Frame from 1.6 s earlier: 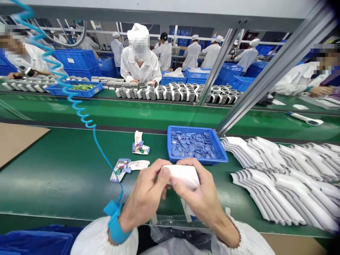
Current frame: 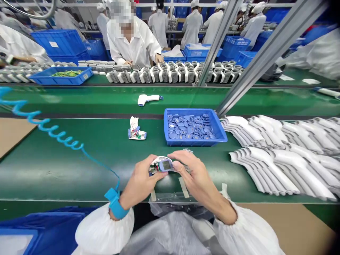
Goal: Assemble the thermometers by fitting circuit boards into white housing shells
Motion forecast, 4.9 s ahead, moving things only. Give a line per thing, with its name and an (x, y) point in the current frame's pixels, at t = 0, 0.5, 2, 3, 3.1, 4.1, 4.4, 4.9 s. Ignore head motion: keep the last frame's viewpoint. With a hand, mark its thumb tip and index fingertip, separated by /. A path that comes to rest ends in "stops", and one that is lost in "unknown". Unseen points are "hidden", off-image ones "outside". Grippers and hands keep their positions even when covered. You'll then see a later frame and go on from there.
thermometer body with circuit board: (161, 166) (177, 170) (177, 167) (180, 175) (180, 176) (189, 169) (183, 169) (185, 171)
white housing shell cover: hidden hidden hidden hidden (251, 156) (265, 158) (226, 164) (187, 178)
left hand: (167, 171)/(166, 166) (179, 172)/(179, 167) (170, 167)/(170, 159) (170, 171)/(175, 167) (169, 173)/(176, 168) (186, 170)/(186, 167) (183, 166)/(183, 166) (187, 179)/(185, 168)
right hand: (173, 163)/(167, 158) (185, 165)/(183, 170) (182, 170)/(180, 184) (182, 174)/(184, 196) (183, 173)/(183, 195) (268, 167)/(271, 169) (237, 175)/(240, 164) (185, 184)/(189, 176)

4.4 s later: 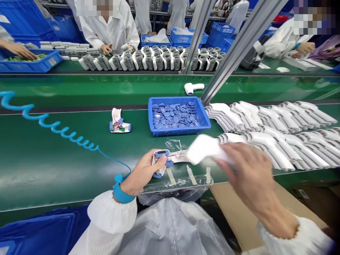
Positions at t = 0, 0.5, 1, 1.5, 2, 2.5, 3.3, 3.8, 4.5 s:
thermometer body with circuit board: (167, 159) (169, 161) (155, 175) (157, 176) (158, 177) (149, 169) (127, 153) (141, 159) (147, 169)
white housing shell cover: (207, 149) (170, 167) (155, 175) (154, 178) (154, 181) (145, 170) (124, 153) (138, 160) (148, 169)
small blue plastic cap: hidden hidden hidden hidden hidden hidden (152, 119) (154, 137) hidden
left hand: (167, 155)/(168, 156) (172, 167)/(170, 157) (170, 174)/(172, 172) (166, 174)/(167, 167) (171, 176)/(168, 170) (155, 172)/(150, 170) (141, 144)/(142, 143) (152, 150)/(153, 143) (141, 144)/(140, 161)
right hand: (218, 159)/(221, 148) (171, 172)/(174, 164) (151, 149)/(160, 164) (159, 147)/(166, 166) (164, 147)/(169, 166) (160, 135)/(163, 147) (152, 118)/(149, 116) (157, 140)/(150, 129) (150, 169)/(147, 164)

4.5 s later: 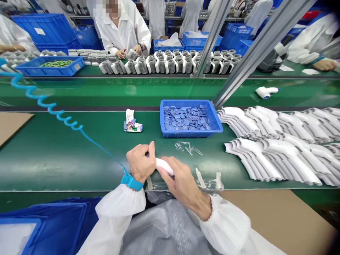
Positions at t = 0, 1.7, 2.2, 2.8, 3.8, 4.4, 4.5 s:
thermometer body with circuit board: (162, 165) (192, 81) stops
thermometer body with circuit board: (132, 123) (132, 123) (153, 156) (161, 160) (185, 179) (182, 164) (176, 164)
white housing shell cover: (163, 165) (192, 81) stops
white housing shell cover: hidden hidden hidden hidden hidden (217, 154) (200, 159)
right hand: (160, 168)/(158, 162) (129, 136)/(136, 133) (160, 152)/(156, 151) (206, 152)/(207, 150) (197, 168)/(196, 163) (223, 162)/(229, 153) (210, 166)/(213, 156)

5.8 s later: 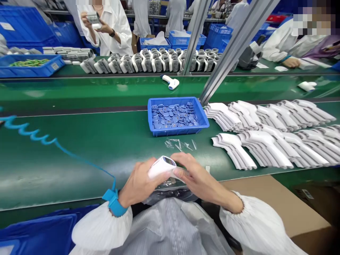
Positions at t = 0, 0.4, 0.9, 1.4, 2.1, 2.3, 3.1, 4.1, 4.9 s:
thermometer body with circuit board: (165, 165) (152, 172) (149, 163) (141, 156) (135, 143) (122, 137) (142, 145) (149, 164) (145, 154)
white housing shell cover: (160, 169) (152, 172) (149, 163) (141, 156) (135, 143) (122, 137) (141, 145) (149, 164) (145, 155)
small blue plastic cap: hidden hidden hidden hidden hidden hidden (155, 138) hidden (140, 147)
left hand: (168, 175)/(162, 172) (165, 171)/(165, 169) (161, 166)/(159, 156) (157, 161)/(156, 155) (136, 151)/(139, 148) (133, 145)/(134, 140) (151, 150)/(153, 142) (130, 149)/(134, 163) (151, 150)/(147, 145)
right hand: (170, 169)/(168, 168) (152, 145)/(161, 161) (154, 135)/(158, 153) (148, 130)/(152, 150) (150, 120)/(152, 115) unknown

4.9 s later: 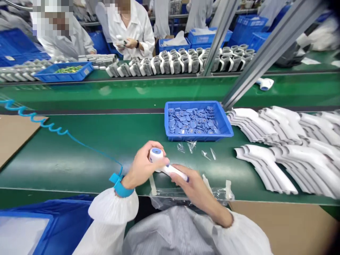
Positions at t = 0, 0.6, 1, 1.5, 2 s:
thermometer body with circuit board: (165, 164) (132, 169) (139, 88) stops
white housing shell cover: (165, 166) (132, 169) (139, 88) stops
clear plastic film scraps: (195, 149) (195, 149) (188, 146) (192, 148) (215, 155)
left hand: (167, 155)/(163, 150) (136, 147)/(132, 153) (126, 96)/(122, 100) (142, 127)/(137, 128) (162, 166)/(159, 165)
right hand: (169, 172)/(166, 175) (198, 165)/(196, 164) (196, 143)/(198, 145) (185, 147)/(183, 149) (216, 154)/(211, 155)

